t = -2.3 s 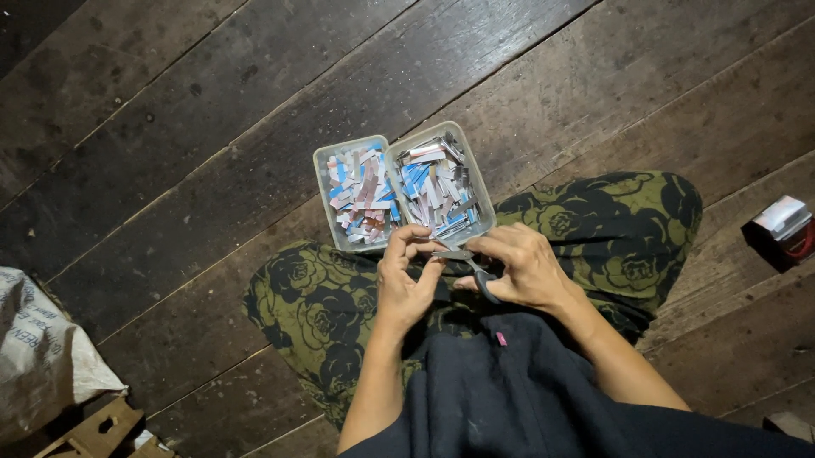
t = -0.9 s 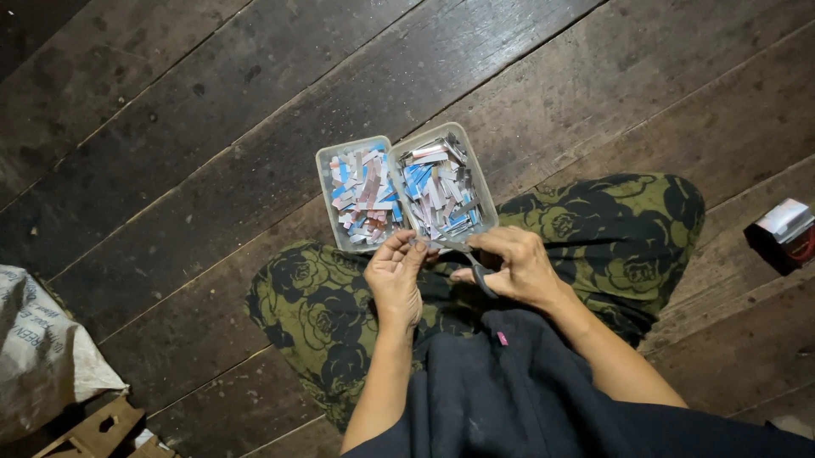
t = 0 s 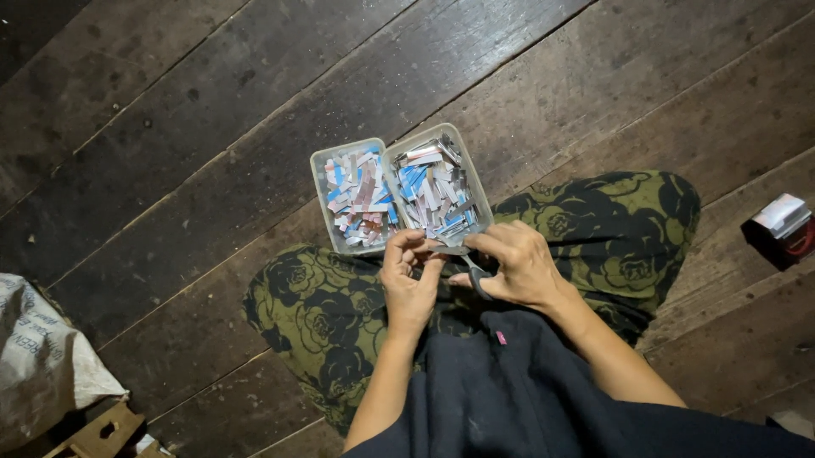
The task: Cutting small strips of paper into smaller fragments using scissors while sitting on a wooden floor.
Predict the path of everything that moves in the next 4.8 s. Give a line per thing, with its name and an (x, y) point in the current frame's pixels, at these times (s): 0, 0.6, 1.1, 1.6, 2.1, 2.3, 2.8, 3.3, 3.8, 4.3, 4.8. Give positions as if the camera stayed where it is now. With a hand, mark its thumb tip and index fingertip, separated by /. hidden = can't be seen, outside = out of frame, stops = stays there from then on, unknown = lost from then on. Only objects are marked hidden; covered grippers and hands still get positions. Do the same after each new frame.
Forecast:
dark-handled scissors: (469, 260) (469, 259) (468, 257) (473, 257) (470, 261) (469, 260) (469, 261) (483, 238) (484, 234) (481, 236) (468, 256)
small pale paper strip: hidden hidden hidden hidden hidden hidden hidden hidden hidden (436, 231) (442, 246)
left hand: (440, 255)/(421, 233) (441, 256)/(421, 236) (442, 252)/(420, 236) (444, 252)/(420, 227) (443, 260)/(426, 232) (443, 260)/(427, 233) (442, 259)/(425, 236) (389, 227)/(395, 214) (433, 201)/(439, 199) (436, 247)/(434, 222) (445, 254)/(444, 241)
right hand: (457, 272)/(464, 244) (457, 273)/(467, 244) (456, 271)/(467, 245) (459, 274)/(472, 243) (457, 276)/(467, 246) (457, 278)/(468, 247) (461, 275)/(467, 249) (472, 256)/(483, 230) (471, 255)/(484, 229) (470, 257)/(484, 229) (456, 276)/(470, 245)

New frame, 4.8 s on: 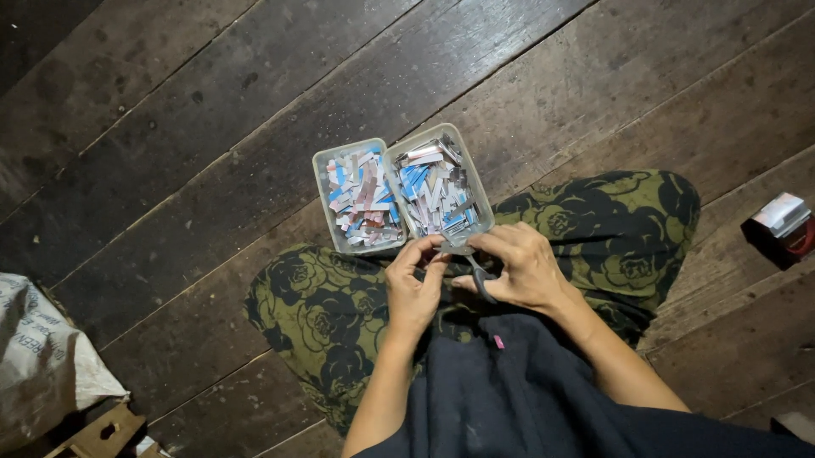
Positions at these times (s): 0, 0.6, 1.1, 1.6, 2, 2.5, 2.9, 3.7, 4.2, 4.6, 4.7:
small pale paper strip: (444, 248) (444, 250) (443, 249) (440, 247) (435, 255) (434, 257) (427, 247) (432, 249) stops
left hand: (447, 256)/(446, 243) (446, 257)/(447, 245) (448, 255)/(448, 247) (443, 257)/(434, 232) (441, 261)/(431, 234) (440, 262)/(430, 236) (430, 252)/(407, 231) (432, 251)/(412, 224) (438, 260)/(423, 227) stops

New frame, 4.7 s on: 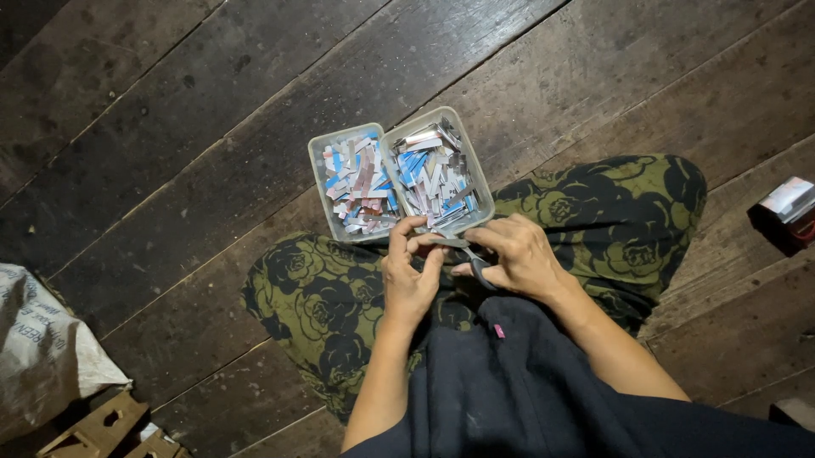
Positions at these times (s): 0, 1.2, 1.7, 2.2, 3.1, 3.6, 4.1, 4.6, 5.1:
dark-handled scissors: (467, 252) (471, 251) (469, 252) (469, 251) (489, 239) (484, 246) (482, 246) (483, 235) (473, 240)
left hand: (437, 248)/(422, 219) (437, 248)/(418, 220) (439, 252)/(426, 222) (437, 254)/(425, 224) (449, 200)/(457, 197) (452, 217)/(449, 194) (435, 241)/(435, 229) (443, 227)/(438, 214) (450, 230)/(432, 208)
right hand: (459, 270)/(466, 238) (460, 273)/(472, 239) (460, 269)/(467, 238) (462, 267)/(467, 238) (471, 253)/(486, 225) (473, 259)/(478, 228) (470, 258)/(477, 226) (466, 256)/(481, 219) (469, 253)/(466, 222)

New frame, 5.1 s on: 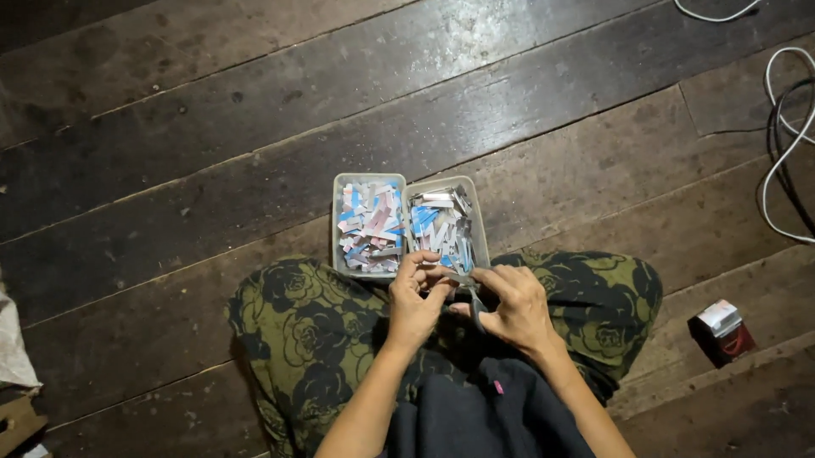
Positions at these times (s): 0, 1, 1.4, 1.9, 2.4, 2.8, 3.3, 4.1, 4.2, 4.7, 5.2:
small paper strip: (447, 280) (454, 272) (453, 275) (446, 281) (445, 281) (437, 270) (440, 265) (443, 277) (443, 277) (442, 277) (450, 277)
left hand: (451, 282)/(439, 260) (454, 277)/(434, 259) (454, 280)/(437, 257) (448, 288)/(438, 261) (446, 290)/(440, 263) (440, 277)/(428, 259) (438, 269)/(431, 260) (447, 284)/(434, 259) stops

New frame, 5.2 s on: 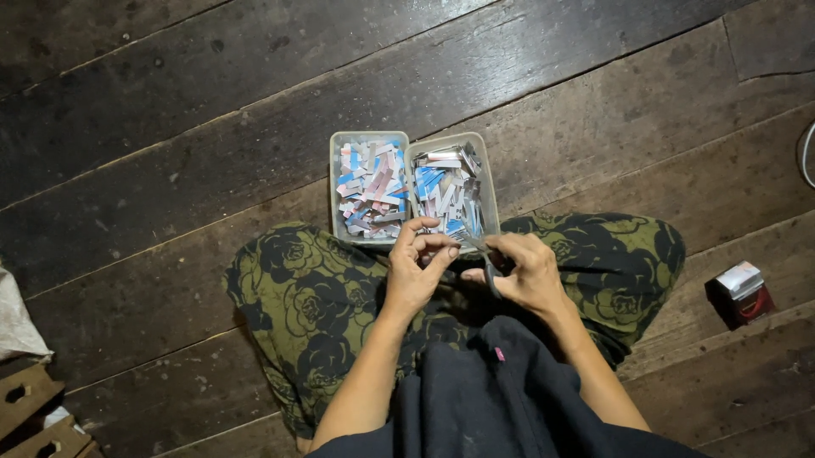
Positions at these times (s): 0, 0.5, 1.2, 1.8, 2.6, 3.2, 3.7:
dark-handled scissors: (485, 257) (476, 264) (476, 265) (478, 261) (500, 248) (507, 232) (512, 221)
small paper strip: (456, 246) (445, 253) (445, 255) (440, 242) hidden hidden hidden
left hand: (456, 250)/(438, 225) (452, 258)/(441, 231) (451, 260)/(438, 237) (444, 246)/(432, 233) (469, 211)/(466, 196) (462, 221)/(469, 206) (460, 226)/(458, 202)
right hand: (468, 273)/(485, 244) (462, 280)/(477, 254) (462, 279)/(476, 254) (474, 275)/(478, 252) (487, 260)/(501, 232) (483, 236)/(487, 216) (482, 228)/(490, 209)

